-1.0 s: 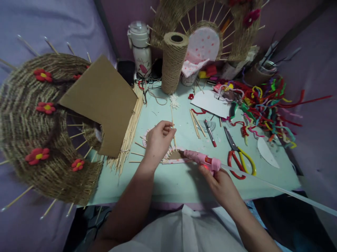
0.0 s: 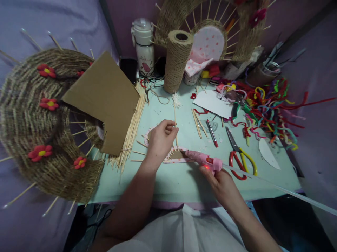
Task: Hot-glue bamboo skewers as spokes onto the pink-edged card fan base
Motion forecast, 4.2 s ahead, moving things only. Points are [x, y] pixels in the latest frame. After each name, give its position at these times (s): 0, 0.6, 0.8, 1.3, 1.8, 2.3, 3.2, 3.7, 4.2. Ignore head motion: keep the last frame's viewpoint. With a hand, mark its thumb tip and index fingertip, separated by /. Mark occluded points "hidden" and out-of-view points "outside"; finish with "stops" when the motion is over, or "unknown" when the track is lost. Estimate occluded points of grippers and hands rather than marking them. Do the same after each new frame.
pink hot glue gun: [203, 159] [203, 159] [203, 159] [204, 158] [204, 158] [204, 157] [208, 160] [217, 161] [220, 161]
bamboo skewer: [175, 127] [175, 127] [175, 127] [176, 127] [176, 127] [176, 129] [184, 137] [184, 135] [183, 134]
left hand: [176, 129]/[176, 126] [176, 129]/[176, 126] [176, 129]/[176, 126] [177, 130]/[176, 126] [177, 130]/[177, 127] [177, 130]/[177, 127] [185, 135]/[186, 134] [182, 138]/[183, 139] [181, 138]/[182, 138]
right hand: [200, 165]/[205, 180] [200, 164]/[208, 181] [200, 164]/[211, 182] [200, 163]/[212, 182] [200, 162]/[214, 181] [199, 161]/[196, 155] [208, 167]/[208, 178] [217, 168]/[206, 162] [218, 167]/[208, 157]

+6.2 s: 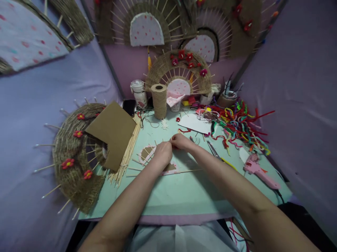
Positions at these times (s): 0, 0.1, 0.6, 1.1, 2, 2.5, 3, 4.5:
left hand: [168, 149]/[171, 149] [169, 152]/[170, 151] [178, 186]/[177, 179] [176, 183]/[174, 172] stops
right hand: [165, 142]/[167, 140] [164, 143]/[166, 142] [165, 146]/[166, 146] [165, 146]/[166, 147] [165, 148]/[167, 148] [166, 147]/[167, 147] [165, 147]/[167, 147] [167, 152]/[171, 151]

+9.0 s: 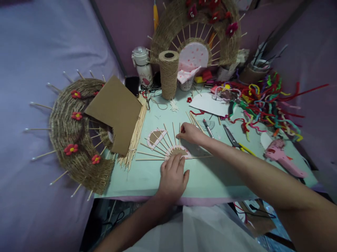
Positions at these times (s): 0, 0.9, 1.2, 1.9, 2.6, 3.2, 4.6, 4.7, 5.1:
left hand: [187, 168]/[185, 157] [187, 168]/[185, 157] [186, 168]/[185, 157] [186, 168]/[185, 157] [186, 168]/[185, 157] [187, 167]/[185, 158] [186, 168]/[185, 157] [186, 168]/[185, 157] [174, 165]/[175, 156]
right hand: [177, 136]/[181, 134] [177, 136]/[181, 133] [177, 136]/[181, 133] [178, 136]/[181, 134] [177, 136]/[181, 133] [181, 129]/[181, 128] [186, 136]/[186, 138] [187, 134]/[187, 136] [191, 155]/[188, 146]

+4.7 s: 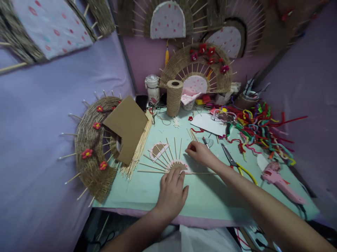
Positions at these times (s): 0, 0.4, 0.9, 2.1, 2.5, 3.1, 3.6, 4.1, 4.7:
pink-edged card fan base with spokes: [179, 167] [178, 167] [178, 167] [180, 180] [177, 175] [176, 171] [179, 170] [174, 172] [175, 171]
pink-edged card semicircle: [158, 150] [158, 150] [158, 150] [161, 149] [172, 144] stops
left hand: [186, 183]/[186, 172] [174, 178]/[176, 169] [161, 166]/[158, 155] [158, 143]/[159, 144] [174, 139]/[176, 141] [172, 133]/[171, 132] [177, 178]/[178, 177] [183, 192]/[186, 191] [180, 187]/[183, 183]
right hand: [188, 150]/[189, 152] [192, 171]/[189, 161] [186, 171]/[185, 165] [189, 182]/[186, 174] [186, 177]/[183, 170] [184, 175]/[182, 168] [187, 176]/[183, 166] [183, 173]/[180, 167] [186, 173]/[180, 162]

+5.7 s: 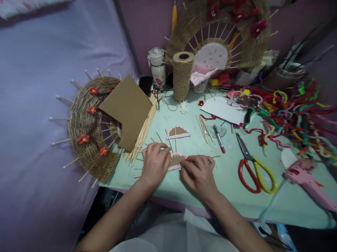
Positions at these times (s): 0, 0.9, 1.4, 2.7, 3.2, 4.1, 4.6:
left hand: [169, 153]/[171, 150] [178, 149]/[180, 147] [178, 150]/[177, 149] [177, 149]/[177, 149] [177, 149]/[176, 149] stops
right hand: [183, 166]/[181, 164] [181, 167]/[181, 155] [181, 163]/[180, 155] [179, 164]/[177, 159] [179, 164]/[177, 158] stops

